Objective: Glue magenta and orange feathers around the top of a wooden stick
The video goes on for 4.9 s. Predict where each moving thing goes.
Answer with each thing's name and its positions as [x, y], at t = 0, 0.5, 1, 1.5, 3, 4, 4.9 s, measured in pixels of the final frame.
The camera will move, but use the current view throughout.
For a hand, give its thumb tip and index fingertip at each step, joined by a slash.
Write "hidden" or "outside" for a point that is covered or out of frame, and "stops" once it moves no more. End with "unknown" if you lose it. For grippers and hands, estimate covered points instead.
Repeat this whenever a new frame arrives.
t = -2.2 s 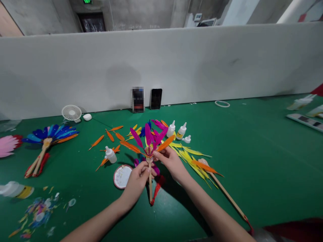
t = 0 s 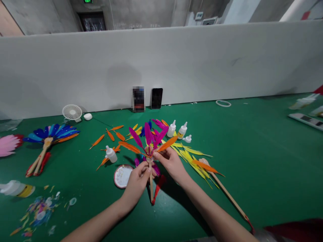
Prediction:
wooden stick with magenta and orange feathers: [150, 161] [145, 156] [146, 156] [142, 154] [146, 160] [178, 144] [173, 143]
left hand: [155, 167]/[155, 169] [151, 164]/[151, 163] [151, 166]/[146, 166] [150, 164]/[144, 166] [150, 164]/[148, 164] [141, 109]/[135, 107] [140, 103]/[132, 95]
right hand: [152, 152]/[155, 152] [172, 177]/[163, 186] unknown

